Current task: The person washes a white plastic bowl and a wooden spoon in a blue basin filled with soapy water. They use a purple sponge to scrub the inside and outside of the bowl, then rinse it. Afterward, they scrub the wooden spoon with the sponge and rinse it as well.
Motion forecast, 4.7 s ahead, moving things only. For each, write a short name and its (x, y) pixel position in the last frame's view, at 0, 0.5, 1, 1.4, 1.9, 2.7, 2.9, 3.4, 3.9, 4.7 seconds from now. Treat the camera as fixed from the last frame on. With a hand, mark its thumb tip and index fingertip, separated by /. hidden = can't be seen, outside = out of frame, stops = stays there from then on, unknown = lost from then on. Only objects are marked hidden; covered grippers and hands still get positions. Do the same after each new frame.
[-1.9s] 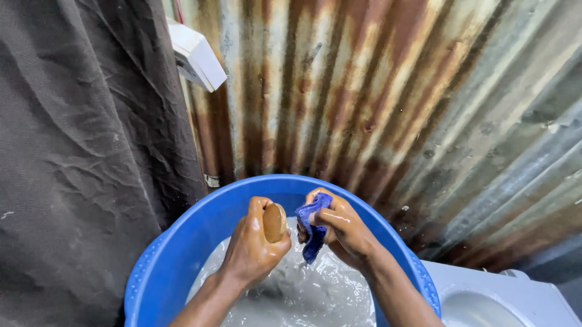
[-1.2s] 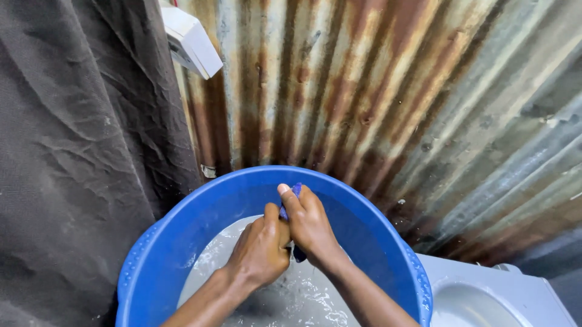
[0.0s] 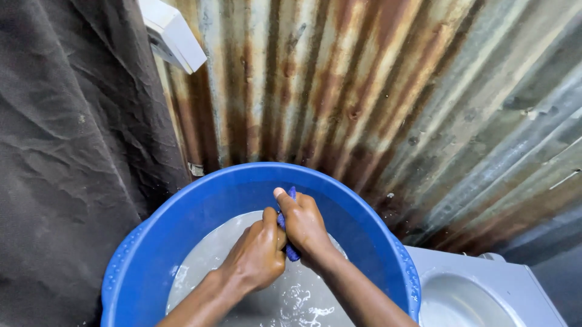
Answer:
wooden spoon: (281, 238) (282, 233) (267, 219) (256, 208) (224, 282) (241, 298) (239, 307) (234, 297) (231, 316) (216, 282)
purple sponge cloth: (286, 223) (289, 218) (280, 210) (274, 219) (278, 256) (281, 185) (281, 203) (274, 196) (289, 220) (280, 244)
left hand: (273, 247)/(276, 230) (274, 242)/(277, 233) (284, 219)/(275, 225) (275, 225)/(251, 204) (260, 222)/(252, 208) (268, 228)/(268, 227) (269, 237)/(272, 232) (272, 206)/(271, 224) (272, 242)/(278, 237) (265, 220)/(239, 212)
right hand: (277, 190)/(294, 211) (281, 185)/(299, 211) (269, 205)/(288, 219) (271, 196)/(288, 218) (287, 266)/(283, 259) (270, 183)/(277, 203) (274, 184)/(282, 203) (261, 192)/(273, 205) (271, 197)/(284, 211) (270, 239)/(270, 238)

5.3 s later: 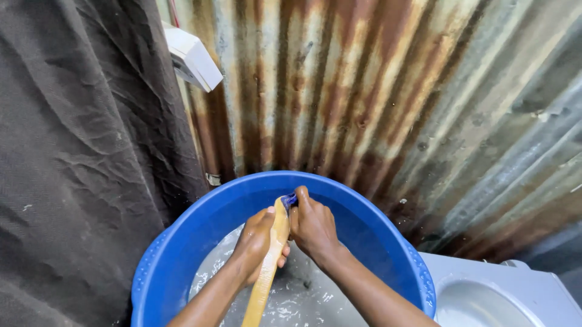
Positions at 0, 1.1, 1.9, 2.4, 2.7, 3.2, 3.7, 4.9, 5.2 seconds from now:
wooden spoon: (265, 282) (253, 283) (257, 282) (250, 278) (247, 269) (264, 272) (280, 270) (288, 259) (279, 263)
purple sponge cloth: (289, 200) (282, 214) (296, 198) (306, 226) (292, 252) (268, 218) (312, 187) (279, 198) (264, 210)
left hand: (272, 207)/(288, 215) (270, 191)/(291, 212) (273, 192)/(297, 209) (264, 194)/(282, 218) (250, 202)/(275, 213) (264, 199)/(293, 208) (306, 228)/(308, 228) (277, 190)/(280, 216) (246, 187)/(251, 204)
right hand: (297, 209)/(298, 203) (287, 224)/(291, 217) (302, 205)/(306, 203) (308, 227)/(310, 222) (300, 261)/(292, 262) (275, 225)/(278, 218) (312, 184)/(318, 192) (265, 200)/(273, 212) (253, 220)/(256, 232)

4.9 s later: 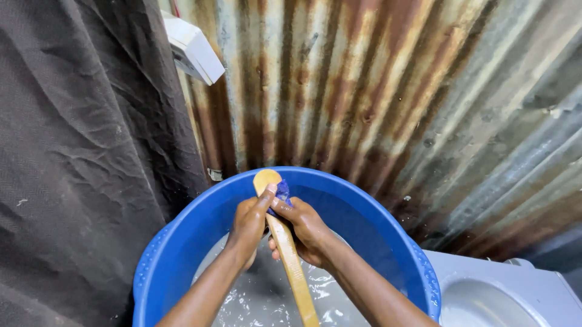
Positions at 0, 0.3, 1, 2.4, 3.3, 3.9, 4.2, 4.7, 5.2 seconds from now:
wooden spoon: (289, 256) (281, 261) (288, 220) (304, 230) (284, 223) (296, 239) (272, 207) (299, 243) (264, 252)
purple sponge cloth: (281, 195) (265, 207) (322, 207) (348, 187) (289, 210) (320, 197) (276, 217) (349, 177) (330, 199)
left hand: (279, 187)/(282, 213) (247, 184)/(252, 201) (245, 219)/(241, 213) (286, 278)/(273, 265) (289, 265)/(285, 259) (311, 281)/(308, 291) (293, 263)/(289, 258) (301, 300)/(286, 296) (240, 280)/(246, 278)
right hand: (266, 197)/(275, 209) (254, 217)/(257, 230) (314, 212)/(326, 213) (335, 177)/(330, 202) (268, 208)/(267, 231) (310, 175)/(295, 206) (252, 232)/(261, 252) (340, 161)/(328, 187) (323, 205)/(322, 216)

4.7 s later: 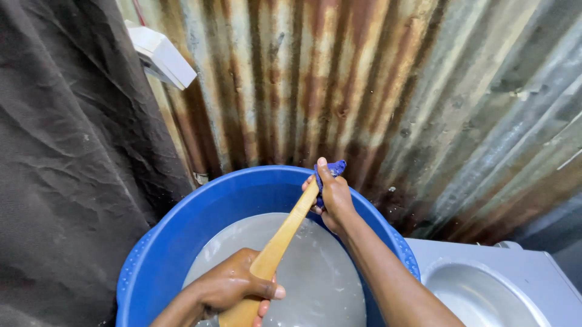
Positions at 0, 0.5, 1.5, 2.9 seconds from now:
wooden spoon: (280, 241) (249, 251) (261, 241) (210, 202)
purple sponge cloth: (330, 173) (315, 196) hidden hidden
left hand: (284, 295)/(269, 292) (226, 281)/(232, 278) (246, 265)/(255, 253) (223, 208)/(226, 214)
right hand: (321, 158)/(310, 184) (308, 202)/(307, 213) (285, 235)/(280, 246) (250, 283)/(229, 295)

